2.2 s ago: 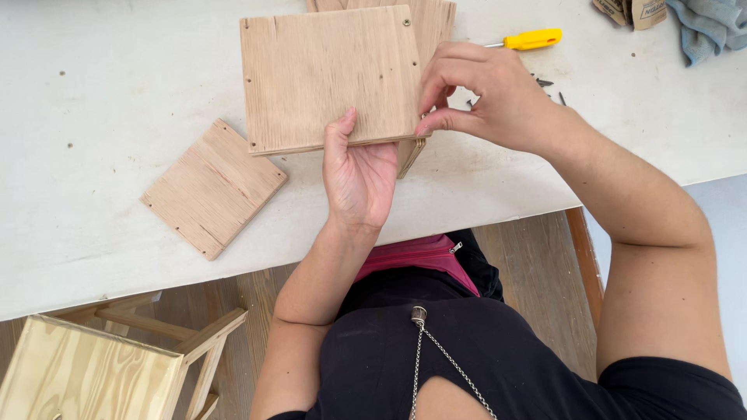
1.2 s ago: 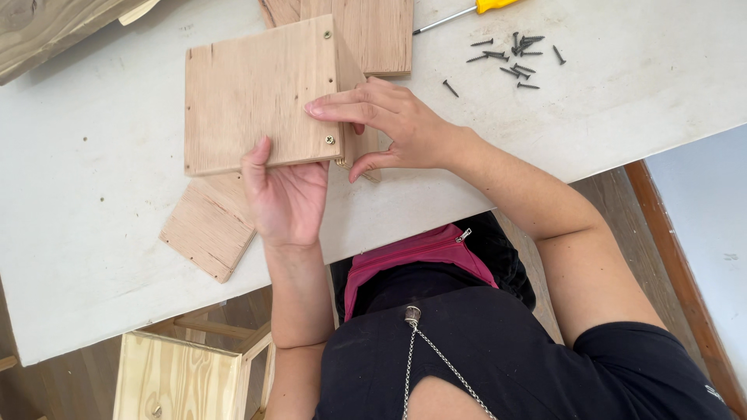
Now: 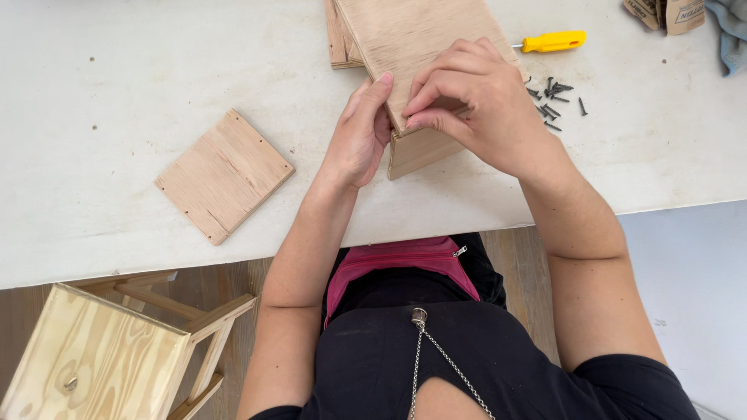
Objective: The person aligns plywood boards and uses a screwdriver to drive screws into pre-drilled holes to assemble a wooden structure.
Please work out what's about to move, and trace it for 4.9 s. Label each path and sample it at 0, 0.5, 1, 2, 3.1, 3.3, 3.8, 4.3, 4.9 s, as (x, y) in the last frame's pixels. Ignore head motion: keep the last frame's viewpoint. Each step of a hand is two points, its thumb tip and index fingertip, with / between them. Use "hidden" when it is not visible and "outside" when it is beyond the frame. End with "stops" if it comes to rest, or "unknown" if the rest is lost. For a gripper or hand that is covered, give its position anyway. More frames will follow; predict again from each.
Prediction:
L-shaped plywood assembly: (423, 52) (422, 49) (425, 54) (422, 58) (419, 66) (426, 68) (421, 69) (423, 73) (428, 74)
brass-colored screw: (407, 121) (408, 126) (418, 136) (412, 136) (414, 146) (424, 145) stops
left hand: (388, 75)/(396, 87) (391, 78)/(409, 77) (396, 89)/(404, 108) (401, 104)/(401, 133) (402, 110)/(419, 127) (403, 116)/(417, 134) (417, 114)/(426, 113) (424, 128)/(439, 121) (421, 118)/(400, 141)
right hand: (401, 120)/(408, 111) (396, 124)/(411, 113) (416, 131)/(412, 129) (407, 134)/(416, 127) (421, 144)/(417, 137) (529, 100)/(525, 56) (595, 133)/(605, 121) (577, 69)/(580, 51) outside

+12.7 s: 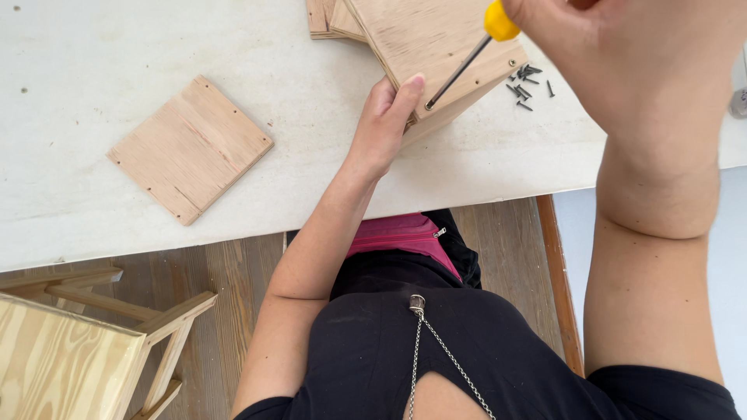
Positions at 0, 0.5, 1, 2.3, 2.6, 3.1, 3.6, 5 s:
L-shaped plywood assembly: (438, 49) (436, 49) (434, 53) (347, 31) (398, 35) (412, 43) (367, 42) (381, 67)
yellow-handled screwdriver: hidden hidden (648, 44) (492, 46) (493, 32) stops
left hand: (419, 76)/(416, 98) (418, 80)/(437, 71) (399, 79)/(400, 63) (369, 91)/(363, 66) (386, 105)/(415, 64) (357, 92)/(236, 66) (287, 84)/(267, 67) (308, 54)/(301, 33)

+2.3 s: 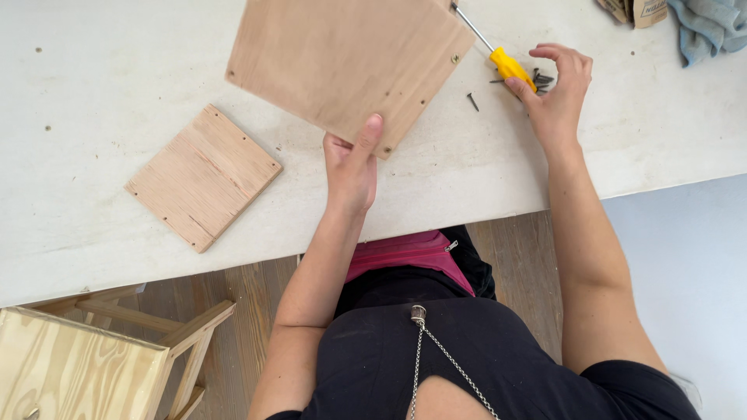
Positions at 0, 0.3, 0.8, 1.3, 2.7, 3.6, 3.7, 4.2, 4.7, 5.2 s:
L-shaped plywood assembly: (350, 64) (401, 68) (418, 63) (372, 68) (386, 94) (388, 85) (387, 85) (385, 83) (408, 71) (408, 71)
yellow-handled screwdriver: (502, 61) (502, 54) (502, 54) (502, 54) (502, 54) (502, 54) (502, 54) (502, 54) (501, 50) (529, 52)
left hand: (375, 118)/(368, 91) (393, 130)/(421, 92) (362, 124)/(240, 115) (294, 114)/(273, 99) (314, 80)/(306, 60) (317, 50)/(297, 74) (317, 51)/(295, 74) (314, 52)/(300, 72) (475, 218)/(408, 132) (398, 95)/(366, 33)
right hand: (507, 78)/(531, 55) (609, 81)/(471, 57) (494, 99)/(513, 80) (441, 112)/(447, 89) (436, 52)/(383, 46) (450, 25)/(376, 42) (443, 25)/(373, 37) (441, 25)/(374, 35) (484, 61)/(492, 37) (522, 65)/(532, 46)

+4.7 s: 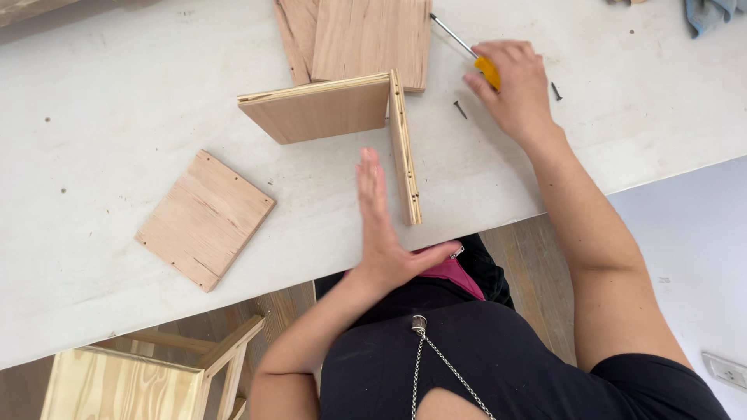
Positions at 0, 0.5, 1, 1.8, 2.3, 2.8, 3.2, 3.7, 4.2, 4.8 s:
L-shaped plywood assembly: (364, 117) (364, 117) (377, 107) (369, 115) (379, 132) stops
yellow-handled screwdriver: (481, 64) (510, 62) (484, 132) (488, 137) (487, 134) (485, 132) (482, 135) (481, 139) stops
left hand: (460, 245)/(379, 170) (365, 137)/(324, 84) (372, 93)/(351, 78) (366, 98)/(351, 88) (378, 112)/(355, 102) (375, 100)/(350, 106) stops
right hand: (466, 74)/(474, 48) (509, 73)/(516, 53) (482, 139)/(483, 123) (482, 136)/(485, 129) (478, 141)/(490, 128) (478, 134)/(487, 122) (483, 135)/(479, 128) (487, 140)/(482, 130) (477, 151)/(480, 128) (480, 149)/(483, 125)

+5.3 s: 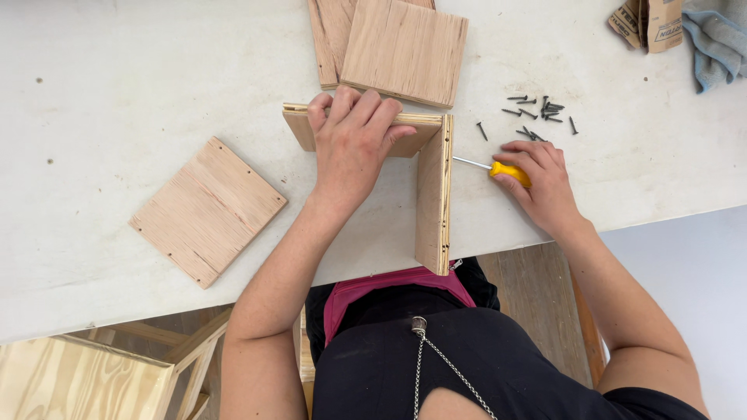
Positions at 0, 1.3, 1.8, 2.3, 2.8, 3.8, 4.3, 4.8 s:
right hand: (495, 174)/(497, 158) (504, 169)/(509, 160) (505, 153)/(510, 168) (504, 161)/(506, 163) (503, 168)/(507, 152) (493, 166)/(497, 150) (497, 169)/(503, 153) (493, 165)/(496, 157)

